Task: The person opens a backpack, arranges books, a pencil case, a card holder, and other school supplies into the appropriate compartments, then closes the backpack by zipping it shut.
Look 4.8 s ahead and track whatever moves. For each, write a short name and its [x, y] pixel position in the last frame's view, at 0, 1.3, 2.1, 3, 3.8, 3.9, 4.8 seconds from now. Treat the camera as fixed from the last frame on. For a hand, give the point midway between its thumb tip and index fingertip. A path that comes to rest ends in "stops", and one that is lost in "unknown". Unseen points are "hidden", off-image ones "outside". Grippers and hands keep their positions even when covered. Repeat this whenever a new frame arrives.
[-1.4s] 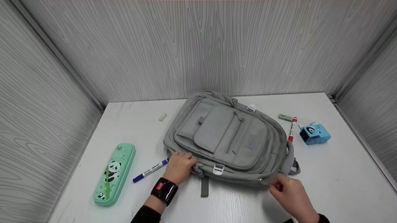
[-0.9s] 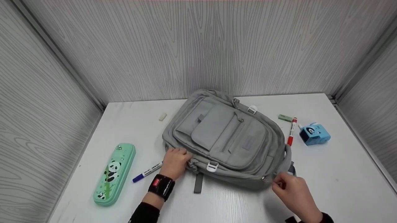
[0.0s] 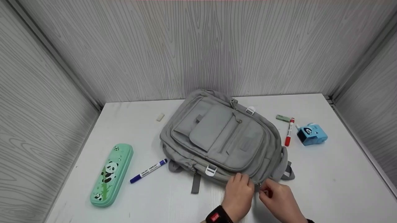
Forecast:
gray backpack: [223, 138] [218, 143] [215, 147] [213, 146] stops
left hand: [247, 182] [231, 190] [206, 190] [184, 184] [248, 175] [249, 175] [240, 186]
right hand: [259, 189] [272, 175] [280, 167] [273, 167] [271, 173] [271, 174] [266, 160]

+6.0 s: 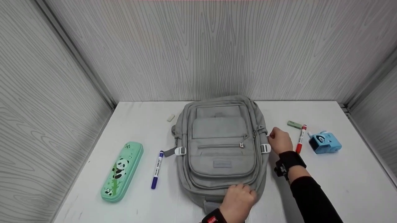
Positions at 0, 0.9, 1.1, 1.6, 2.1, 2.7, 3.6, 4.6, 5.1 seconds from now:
gray backpack: [221, 151] [220, 150] [220, 150] [220, 151] [224, 149] [237, 141] [244, 141] stops
left hand: [247, 193] [247, 194] [246, 195] [241, 196] [226, 188] [196, 164] [208, 154] [252, 171] [231, 167]
right hand: [268, 134] [268, 137] [268, 130] [262, 127] [269, 133] [274, 158] [265, 175] stops

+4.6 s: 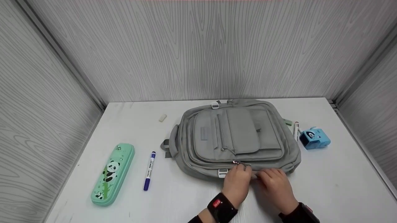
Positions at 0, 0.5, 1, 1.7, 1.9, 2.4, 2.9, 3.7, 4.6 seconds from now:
left hand: [244, 168] [223, 165] [203, 163] [180, 155] [177, 149] [173, 156] [198, 179] [211, 177] [180, 151]
right hand: [254, 174] [255, 172] [255, 173] [255, 173] [255, 173] [259, 171] [274, 156] [228, 176] [233, 176]

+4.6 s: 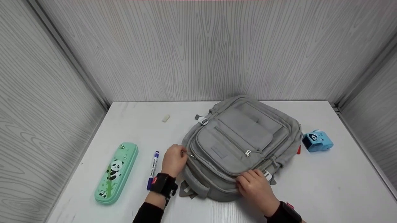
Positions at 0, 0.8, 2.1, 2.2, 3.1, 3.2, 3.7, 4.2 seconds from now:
left hand: [183, 151] [190, 178] [232, 186] [233, 185] [200, 160] [199, 155] [195, 132] [191, 121]
right hand: [236, 177] [257, 173] [239, 183] stops

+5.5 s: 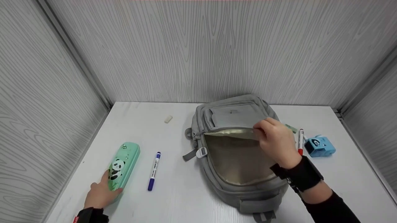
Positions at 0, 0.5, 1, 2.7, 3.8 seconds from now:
green panda pencil case: hidden [119, 172] [178, 170] hidden hidden

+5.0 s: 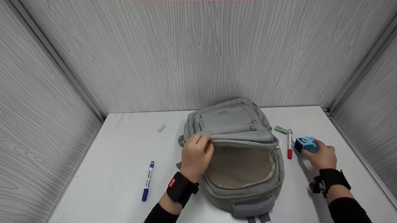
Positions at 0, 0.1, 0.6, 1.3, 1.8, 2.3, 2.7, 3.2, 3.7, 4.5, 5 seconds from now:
blue pencil sharpener: [306, 145] [306, 145] [283, 156] [257, 161] [238, 151] hidden hidden hidden hidden hidden hidden
left hand: [208, 137] [208, 137] [208, 137] [208, 138] [209, 139] [209, 141] [209, 141] [209, 153] [215, 180] [185, 135] unknown
right hand: [307, 143] [307, 143] [284, 153] [256, 155] [238, 144] [235, 133] [232, 138] [237, 163] [245, 176] [244, 180] unknown

